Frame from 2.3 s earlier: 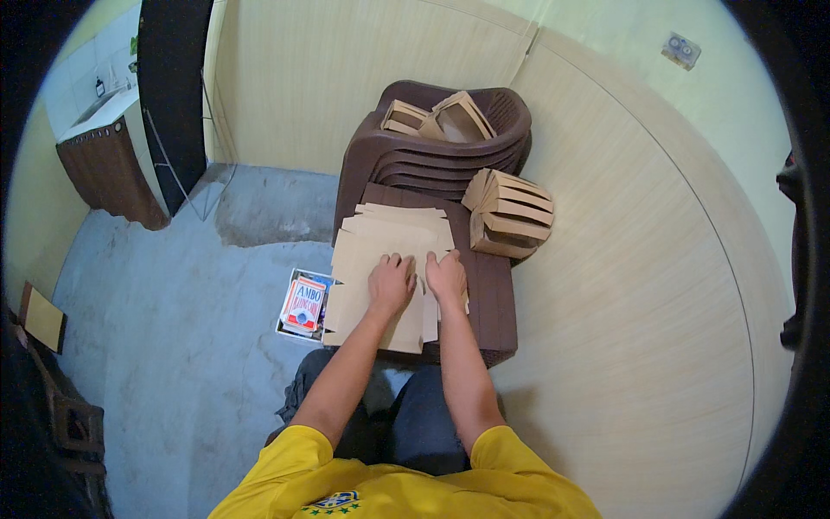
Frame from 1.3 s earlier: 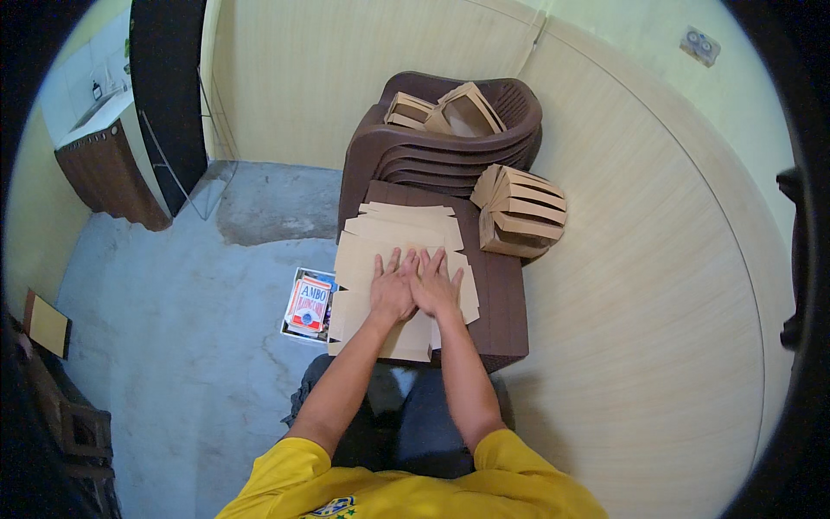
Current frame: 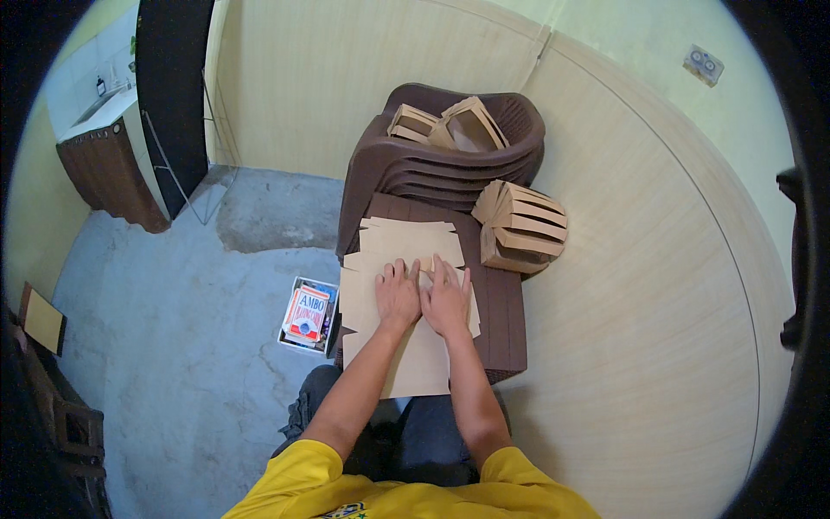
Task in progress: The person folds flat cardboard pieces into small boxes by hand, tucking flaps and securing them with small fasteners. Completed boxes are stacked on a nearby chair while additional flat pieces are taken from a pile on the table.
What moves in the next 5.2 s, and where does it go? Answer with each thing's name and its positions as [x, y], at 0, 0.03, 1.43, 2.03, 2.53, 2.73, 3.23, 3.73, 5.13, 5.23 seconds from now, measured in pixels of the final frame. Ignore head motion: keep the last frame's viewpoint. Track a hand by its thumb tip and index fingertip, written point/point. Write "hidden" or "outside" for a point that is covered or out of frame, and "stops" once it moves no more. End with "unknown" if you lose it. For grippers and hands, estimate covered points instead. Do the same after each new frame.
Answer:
brown cardboard box blank: [399, 324] [400, 326] [402, 323] [375, 307] [383, 301] [374, 303] [410, 341] stops
left hand: [421, 287]/[417, 258] [420, 286]/[416, 257] [412, 274]/[387, 248] [411, 315]/[409, 288] [417, 295]/[413, 270] [431, 314]/[436, 292] [439, 306]/[440, 279] [436, 297]/[440, 272] [439, 292]/[439, 281] [439, 295]/[437, 285]
right hand: [426, 286]/[438, 258] [424, 286]/[439, 258] [460, 320]/[482, 297] [449, 332]/[462, 308] [461, 330]/[463, 314] [461, 327]/[464, 308] [454, 290]/[465, 274] [443, 301]/[454, 271] [446, 316]/[459, 289] [451, 319]/[469, 292]

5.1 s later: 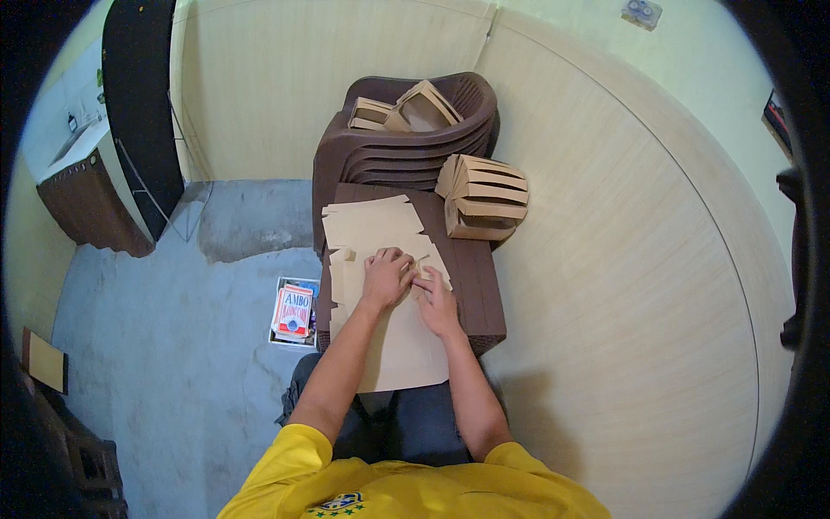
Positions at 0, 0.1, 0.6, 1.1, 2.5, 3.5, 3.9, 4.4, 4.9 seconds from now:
brown cardboard box blank: [392, 322] [392, 322] [390, 321] [389, 321] [368, 276] [367, 259] [368, 262] [366, 256] [358, 248]
left hand: [410, 272]/[409, 262] [411, 275]/[409, 266] [408, 275]/[407, 266] [409, 279]/[407, 263] [399, 276]/[396, 270] [391, 276]/[392, 256] [397, 280]/[393, 272] [402, 283]/[389, 262] [392, 273]/[396, 259]
right hand: [420, 294]/[429, 266] [425, 296]/[439, 268] [401, 276]/[430, 251] [403, 294]/[431, 270] [393, 310]/[422, 275] [396, 293]/[404, 284] [404, 307]/[432, 277] [419, 290]/[444, 267] [412, 286]/[419, 273]

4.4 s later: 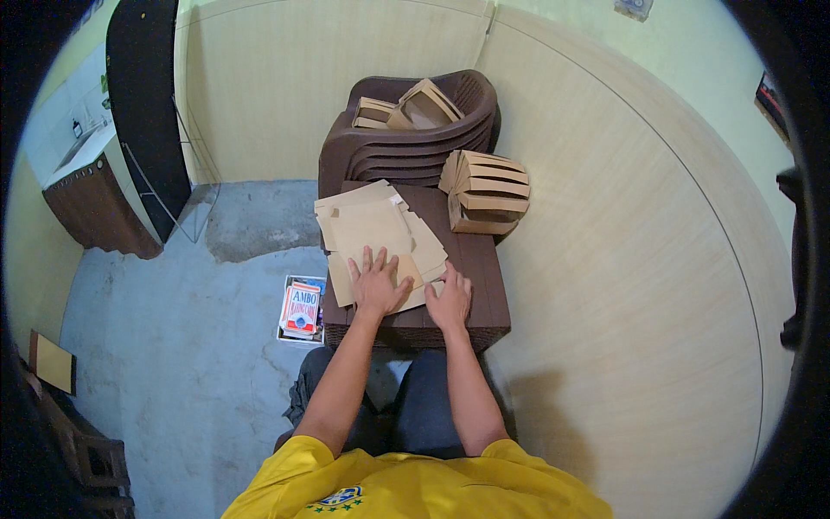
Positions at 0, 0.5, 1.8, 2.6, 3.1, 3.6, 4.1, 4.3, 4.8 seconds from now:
brown cardboard box blank: [371, 252] [364, 244] [364, 245] [361, 243] [369, 248] [375, 264] [380, 266] [381, 265] [370, 264]
left hand: [406, 277]/[394, 258] [397, 268]/[400, 254] [396, 273]/[394, 254] [400, 272]/[391, 251] [403, 297]/[390, 264] [399, 308]/[393, 273] [418, 319]/[414, 286] [422, 322]/[416, 297] [407, 292]/[404, 291]
right hand: [424, 284]/[447, 261] [417, 280]/[423, 267] [409, 283]/[420, 282] [419, 269]/[426, 270] [430, 274]/[436, 266] [434, 297]/[445, 282] [427, 296]/[437, 281] [428, 288]/[433, 277] [413, 291]/[420, 280]

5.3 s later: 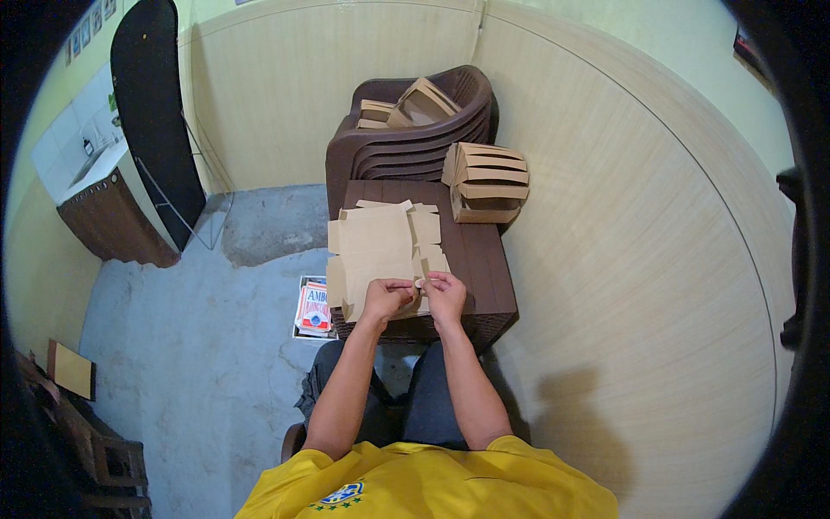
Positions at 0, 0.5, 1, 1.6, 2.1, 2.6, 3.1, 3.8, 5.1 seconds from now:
brown cardboard box blank: [376, 258] [376, 256] [377, 256] [375, 260] [378, 258] [377, 251] [384, 237] [389, 238] [438, 262]
left hand: [413, 290]/[413, 285] [415, 293]/[415, 284] [415, 285]/[415, 282] [413, 283]/[414, 279] [397, 281]/[393, 273] [361, 298]/[353, 291] [380, 294]/[372, 284] [392, 297]/[383, 288] [397, 303]/[389, 298]
right hand: [420, 282]/[426, 275] [420, 281]/[426, 276] [420, 282]/[421, 279] [419, 281]/[417, 279] [427, 276]/[427, 272] [377, 301]/[382, 296] [391, 295]/[389, 290] [398, 303]/[395, 294] [407, 313]/[408, 294]

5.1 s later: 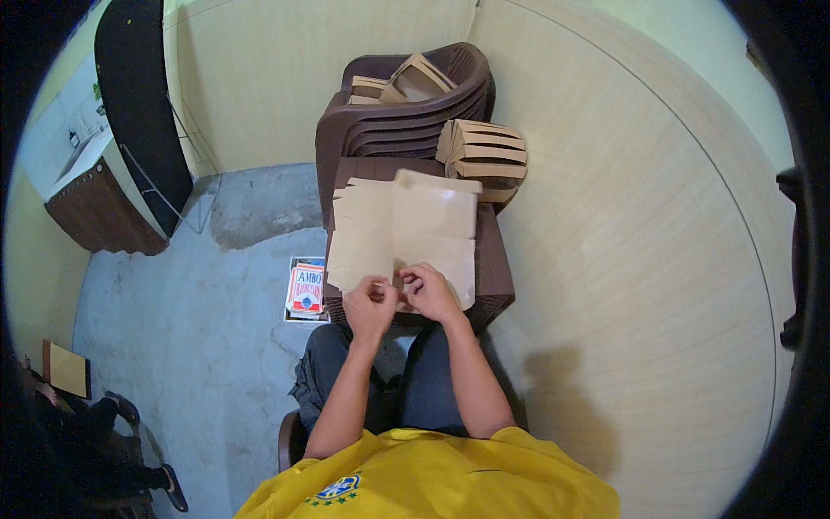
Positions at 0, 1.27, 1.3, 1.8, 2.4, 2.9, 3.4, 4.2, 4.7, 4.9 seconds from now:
brown cardboard box blank: [433, 241] [437, 255] [439, 257] [444, 264] [446, 268] stops
left hand: [392, 284]/[383, 279] [389, 270]/[384, 262] [390, 270]/[385, 262] [393, 273]/[387, 264] [396, 278]/[389, 265] [397, 281]/[391, 268] [392, 277]/[387, 270] [393, 282]/[388, 276] stops
right hand: [401, 294]/[402, 274] [400, 264]/[398, 260] [400, 267]/[397, 262] [405, 273]/[402, 267] [407, 278]/[402, 270] [405, 282]/[401, 273] [401, 285]/[398, 275] [402, 277]/[399, 274] stops

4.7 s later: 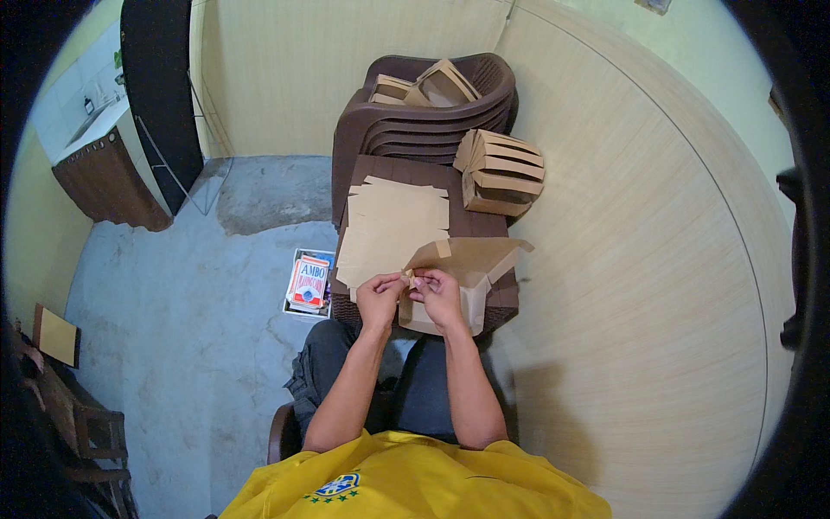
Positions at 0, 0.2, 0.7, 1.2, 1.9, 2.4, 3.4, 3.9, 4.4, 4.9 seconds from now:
brown cardboard box blank: [456, 278] [456, 278] [450, 273] [447, 265] [446, 273] [433, 274] [418, 265] [415, 254] [406, 266] [407, 269]
left hand: [404, 280]/[401, 276] [403, 280]/[401, 277] [401, 282]/[402, 286] [407, 287]/[400, 280] [399, 280]/[394, 278] [388, 274]/[377, 260] [451, 310]/[439, 293] [452, 279]/[442, 279] [436, 281]/[439, 283] [438, 283]/[440, 283]
right hand: [413, 278]/[411, 273] [412, 278]/[409, 273] [409, 280]/[404, 273] [411, 272]/[407, 275] [404, 282]/[409, 286] [470, 273]/[477, 276] [458, 280]/[466, 270] [447, 292]/[457, 278] [452, 286]/[454, 280] [448, 285]/[456, 278]

